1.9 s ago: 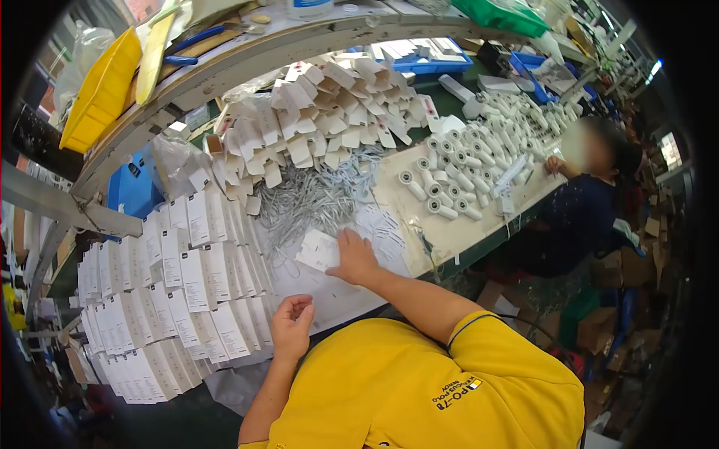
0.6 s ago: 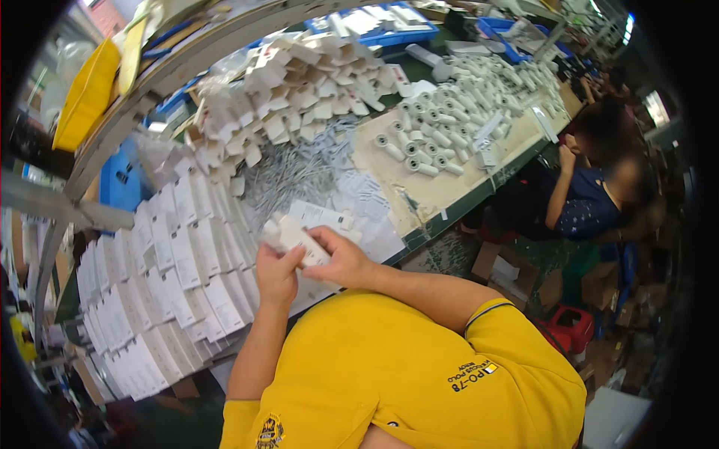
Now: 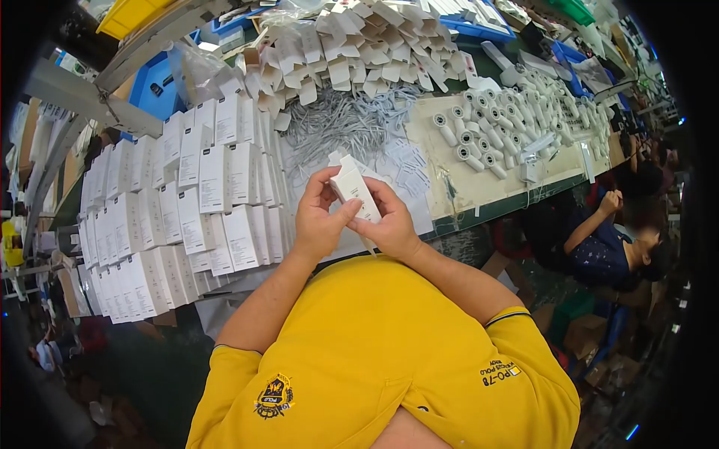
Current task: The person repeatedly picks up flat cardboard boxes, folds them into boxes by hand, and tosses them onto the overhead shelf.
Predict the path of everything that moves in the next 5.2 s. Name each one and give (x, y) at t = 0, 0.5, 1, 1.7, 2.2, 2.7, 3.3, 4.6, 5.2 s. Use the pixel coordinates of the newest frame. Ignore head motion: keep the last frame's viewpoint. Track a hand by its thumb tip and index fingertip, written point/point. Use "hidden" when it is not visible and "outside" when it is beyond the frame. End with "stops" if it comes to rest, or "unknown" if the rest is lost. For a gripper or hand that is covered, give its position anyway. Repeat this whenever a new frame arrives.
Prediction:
white cardboard box: (355, 192) (349, 193) (356, 199) (351, 194) (359, 192) (365, 192) (367, 192) (473, 40) hidden
left hand: (354, 206)/(336, 167) (350, 208)/(347, 175) (353, 213)/(354, 185) (350, 212)/(346, 176) (355, 211)/(354, 175) (361, 212)/(362, 173) (375, 210)/(369, 172) (348, 225)/(345, 218) (342, 238)/(339, 230)
right hand: (350, 223)/(356, 182) (368, 191)/(362, 176) (366, 193)/(364, 186) (357, 194)/(359, 187) (360, 194)/(364, 190) (369, 190)/(371, 190) (381, 190)/(381, 191) (473, 49)/(489, 51) (355, 203)/(365, 169)

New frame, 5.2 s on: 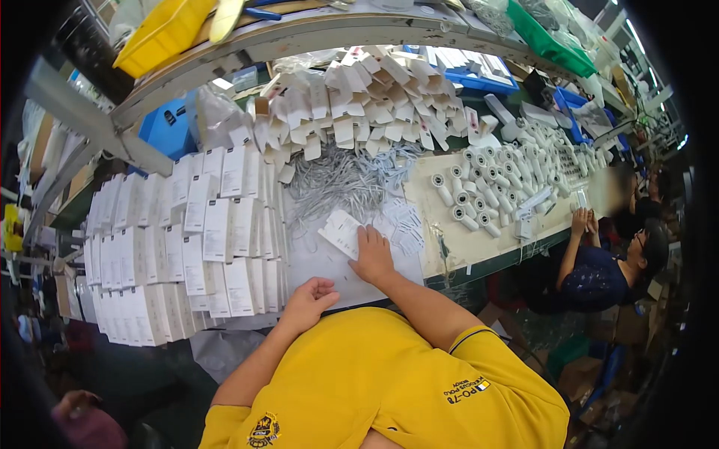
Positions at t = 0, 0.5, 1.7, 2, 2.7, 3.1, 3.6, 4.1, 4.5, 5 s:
white cardboard box: (345, 233) (350, 236) (365, 264) (364, 274) (372, 270) (369, 276) (362, 272) (363, 267) (358, 264) (441, 204)
left hand: (333, 296)/(331, 287) (327, 301)/(326, 284) (356, 277)/(331, 224) (359, 282)/(344, 233) (364, 270)/(369, 246) (361, 278)/(370, 253) (357, 278)/(360, 247) unknown
right hand: (349, 260)/(361, 229) (350, 258)/(364, 227) (348, 293)/(362, 249) (350, 297)/(363, 252) (377, 261)/(371, 248) (377, 264)/(374, 253) (370, 269)/(370, 256) (366, 260)/(368, 253) (369, 273)/(369, 257) (429, 221)/(432, 218)

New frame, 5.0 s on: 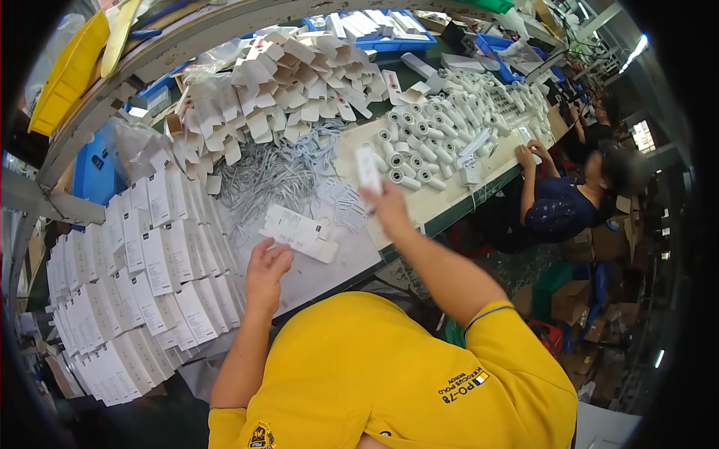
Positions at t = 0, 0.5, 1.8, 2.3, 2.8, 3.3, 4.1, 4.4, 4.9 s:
white cardboard box: (299, 232) (299, 232) (282, 227) (247, 276) (278, 264) (278, 258) (296, 256) (294, 255) (289, 256)
left hand: (285, 257)/(276, 242) (285, 278)/(283, 272) (276, 302)/(271, 293) (267, 293)/(249, 247) (288, 275)/(253, 240) (289, 271)/(269, 239) (298, 269)/(287, 239) (300, 269)/(288, 238) (297, 274)/(287, 243)
right hand: (363, 192)/(366, 188) (318, 197)/(336, 167) (299, 247)/(298, 218) (278, 304)/(259, 256) (290, 291)/(283, 246) (304, 268)/(289, 236) (305, 248)/(302, 236) (303, 251)/(299, 241) (302, 254)/(297, 248)

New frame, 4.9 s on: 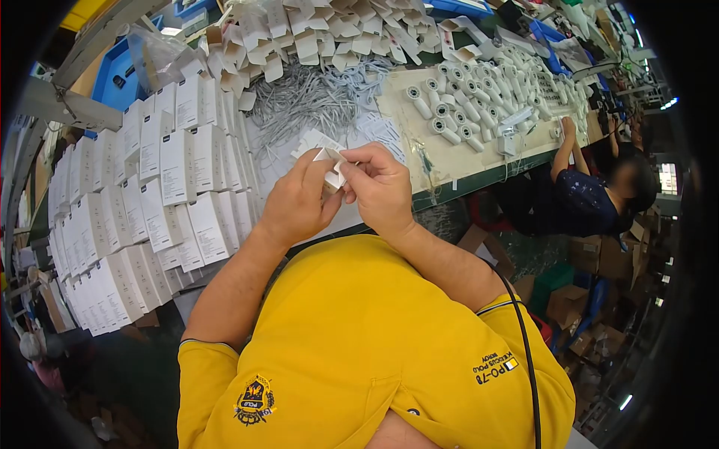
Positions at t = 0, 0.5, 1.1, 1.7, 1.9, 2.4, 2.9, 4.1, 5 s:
white cardboard box: (331, 168) (329, 171) (324, 169) (325, 169) (328, 169) (321, 170) (335, 184) hidden hidden
white cardboard box: (313, 143) (313, 143) (313, 143) (313, 143) (313, 143) (313, 143) (313, 143) (335, 156) (329, 161)
right hand: (346, 168)/(342, 162) (341, 168)/(334, 160) (337, 177)/(334, 160) (329, 167)/(330, 160) (332, 167)/(334, 161) (340, 176)/(337, 164) (340, 205)/(351, 167) (344, 169)/(344, 153) (362, 193)/(356, 172)

